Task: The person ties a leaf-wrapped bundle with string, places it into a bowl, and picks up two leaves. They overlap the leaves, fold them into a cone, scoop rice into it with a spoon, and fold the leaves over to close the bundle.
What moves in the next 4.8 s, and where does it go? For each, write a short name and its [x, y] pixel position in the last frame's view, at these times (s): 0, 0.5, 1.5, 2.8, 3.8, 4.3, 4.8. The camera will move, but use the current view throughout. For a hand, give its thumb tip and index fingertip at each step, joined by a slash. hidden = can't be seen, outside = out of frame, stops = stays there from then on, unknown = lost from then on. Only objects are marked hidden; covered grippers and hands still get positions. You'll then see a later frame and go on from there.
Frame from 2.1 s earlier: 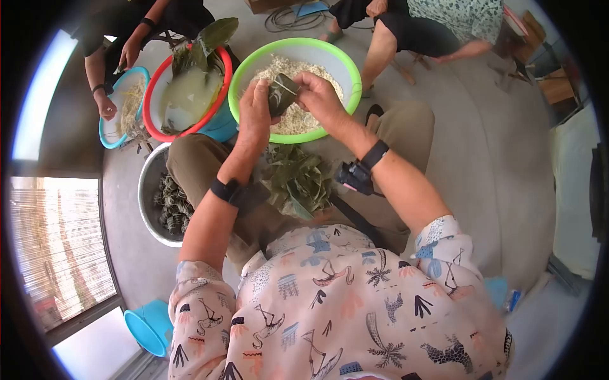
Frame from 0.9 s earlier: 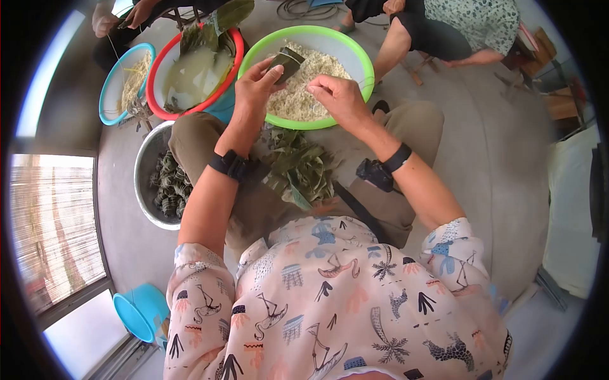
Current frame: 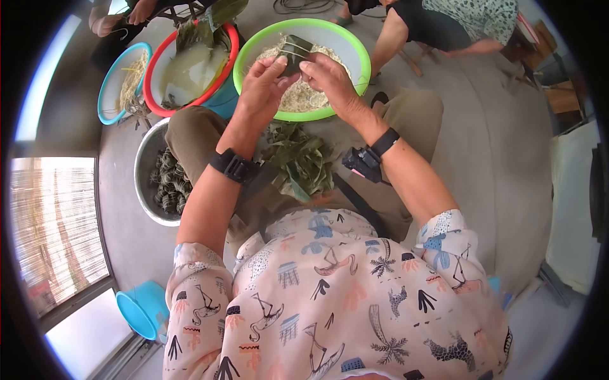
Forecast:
leaf-wrapped rice bundle: [294, 54] [292, 53] [293, 59] [285, 83] [293, 113] [293, 108] [293, 118]
piece of white string: [297, 50] [300, 64] [295, 69] [296, 85] [301, 108] [292, 109] [283, 109]
left hand: [279, 60]/[280, 57] [278, 62]/[278, 55] [275, 72]/[275, 63] [279, 94]/[277, 76] [293, 121]/[291, 105] [296, 114]/[285, 106] [291, 115]/[281, 112]
right hand: [305, 64]/[298, 65] [302, 71]/[303, 76] [301, 80]/[301, 87] [309, 97]/[317, 100] [304, 101]/[315, 108] [304, 93]/[304, 97] [285, 102]/[287, 101]

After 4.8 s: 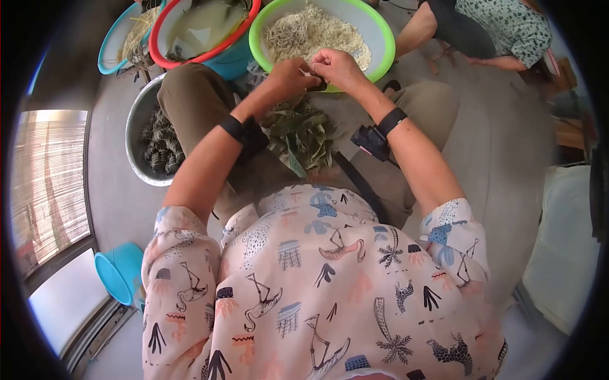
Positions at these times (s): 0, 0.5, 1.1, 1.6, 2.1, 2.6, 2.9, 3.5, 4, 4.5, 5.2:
leaf-wrapped rice bundle: [317, 84] [316, 86] [316, 83] [314, 82] [315, 83] [319, 83] [317, 82] [317, 69] [320, 65] [330, 76] [331, 92]
piece of white string: [308, 72] [309, 70] [309, 67] [310, 70] hidden hidden hidden [318, 68] [321, 67] [334, 72] [326, 75]
left hand: [315, 80]/[305, 75] [306, 62]/[297, 67] [312, 75]/[317, 64] [303, 72]/[302, 68] [309, 74]/[311, 64] [313, 70]/[314, 61] [311, 74]/[311, 70] [305, 73]/[307, 71] [311, 69]/[314, 64] [317, 78]/[326, 64] [318, 88]/[323, 72]
right hand: [313, 66]/[314, 65] [309, 73]/[308, 71] [315, 66]/[312, 71] [319, 62]/[315, 68] [318, 64]/[313, 70] [323, 56]/[319, 64] [323, 57]/[320, 65] [335, 62]/[330, 67] [340, 58]/[334, 65] [335, 64]/[335, 68] [325, 68]/[323, 73]

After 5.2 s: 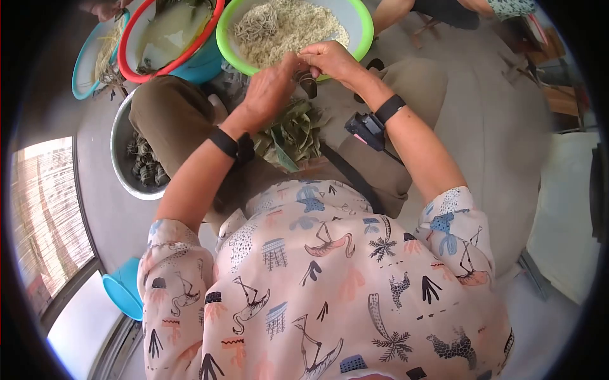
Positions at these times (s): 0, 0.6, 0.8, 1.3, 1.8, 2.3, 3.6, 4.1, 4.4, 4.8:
leaf-wrapped rice bundle: [306, 83] [302, 83] [300, 86] [300, 81] [302, 80] [305, 72] [304, 68] [305, 65] [309, 69] [312, 75]
left hand: [292, 81]/[296, 63] [288, 59]/[291, 66] [294, 51]/[298, 58] [294, 58]/[292, 57] [293, 58]/[295, 59] [297, 55]/[298, 55] [296, 60]/[292, 59] [288, 62]/[285, 62] [289, 64]/[288, 62] [293, 61]/[296, 57]
right hand: [297, 58]/[296, 64] [295, 64]/[296, 60] [297, 68]/[296, 67] [304, 58]/[301, 57] [303, 60]/[302, 57] [305, 52]/[308, 50] [311, 52]/[311, 52] [318, 54]/[320, 57] [316, 49]/[315, 52] [304, 57]/[307, 51]

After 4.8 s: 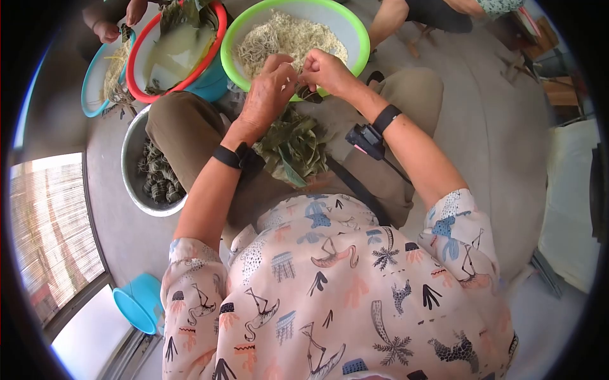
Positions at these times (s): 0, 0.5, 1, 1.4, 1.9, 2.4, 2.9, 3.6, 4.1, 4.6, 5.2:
leaf-wrapped rice bundle: [309, 93] [306, 94] [303, 90] [305, 92] [306, 93] [307, 92] [305, 91] [310, 88] [310, 90] [309, 84] [299, 58]
piece of white string: [300, 81] [298, 84] [296, 82] [300, 82] [304, 84] [304, 84] hidden hidden hidden [307, 79] [307, 59]
left hand: [290, 81]/[292, 77] [290, 79]/[287, 73] [290, 78]/[290, 75] [295, 75]/[295, 79] [297, 85]/[298, 85] [302, 78]/[299, 75] [301, 74]/[296, 72] [302, 71]/[299, 69] [298, 77]/[299, 78] [294, 76]/[293, 76] [306, 66]/[300, 44]
right hand: [301, 77]/[303, 71] [298, 82]/[298, 80] [301, 78]/[300, 77] [303, 74]/[303, 73] [309, 78]/[308, 74] [307, 74]/[307, 72] [304, 69]/[305, 70] [307, 67]/[309, 68] [308, 72]/[309, 72] [314, 76]/[317, 76] [323, 59]/[319, 60]

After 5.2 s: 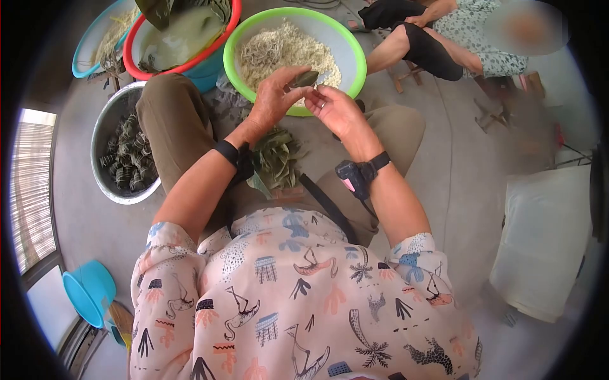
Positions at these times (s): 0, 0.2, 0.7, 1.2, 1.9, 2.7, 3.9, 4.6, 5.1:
leaf-wrapped rice bundle: [304, 81] [295, 72] [184, 35] hidden hidden hidden hidden hidden hidden
piece of white string: [310, 84] [301, 73] hidden hidden hidden hidden hidden hidden hidden
left hand: [308, 90]/[308, 67] [297, 73]/[296, 59] [182, 32]/[184, 17] [60, 86]/[60, 60] unknown
right hand: [321, 86]/[317, 86] [322, 84]/[315, 84] [328, 80]/[322, 78] [326, 82]/[322, 80] [331, 85]/[326, 83] [336, 85]/[332, 85] [330, 68]/[325, 68] [306, 66]/[302, 68] [313, 60]/[305, 60]

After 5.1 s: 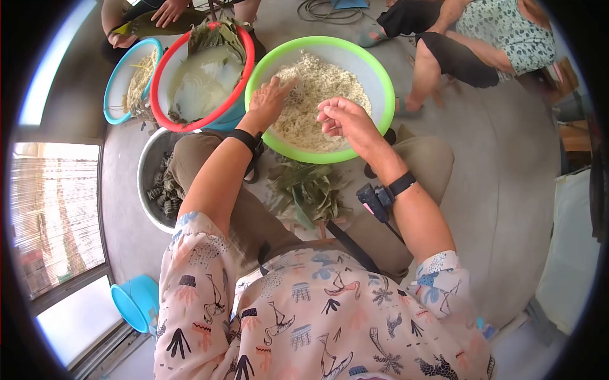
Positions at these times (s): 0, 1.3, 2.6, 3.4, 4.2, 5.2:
tangled bunch of strings: [293, 87] [290, 74] stops
pair of green bamboo leaves: hidden [230, 70] [238, 93] [254, 104] stops
left hand: [280, 100]/[294, 80] [240, 81]/[235, 79] [270, 119]/[266, 115] [276, 131]/[258, 113] [210, 97]/[212, 92] [279, 138]/[277, 128]
right hand: [329, 108]/[322, 109] [310, 110]/[305, 111] [266, 84]/[256, 90] [289, 92]/[280, 94] [299, 113]/[290, 104] [295, 112]/[287, 109]

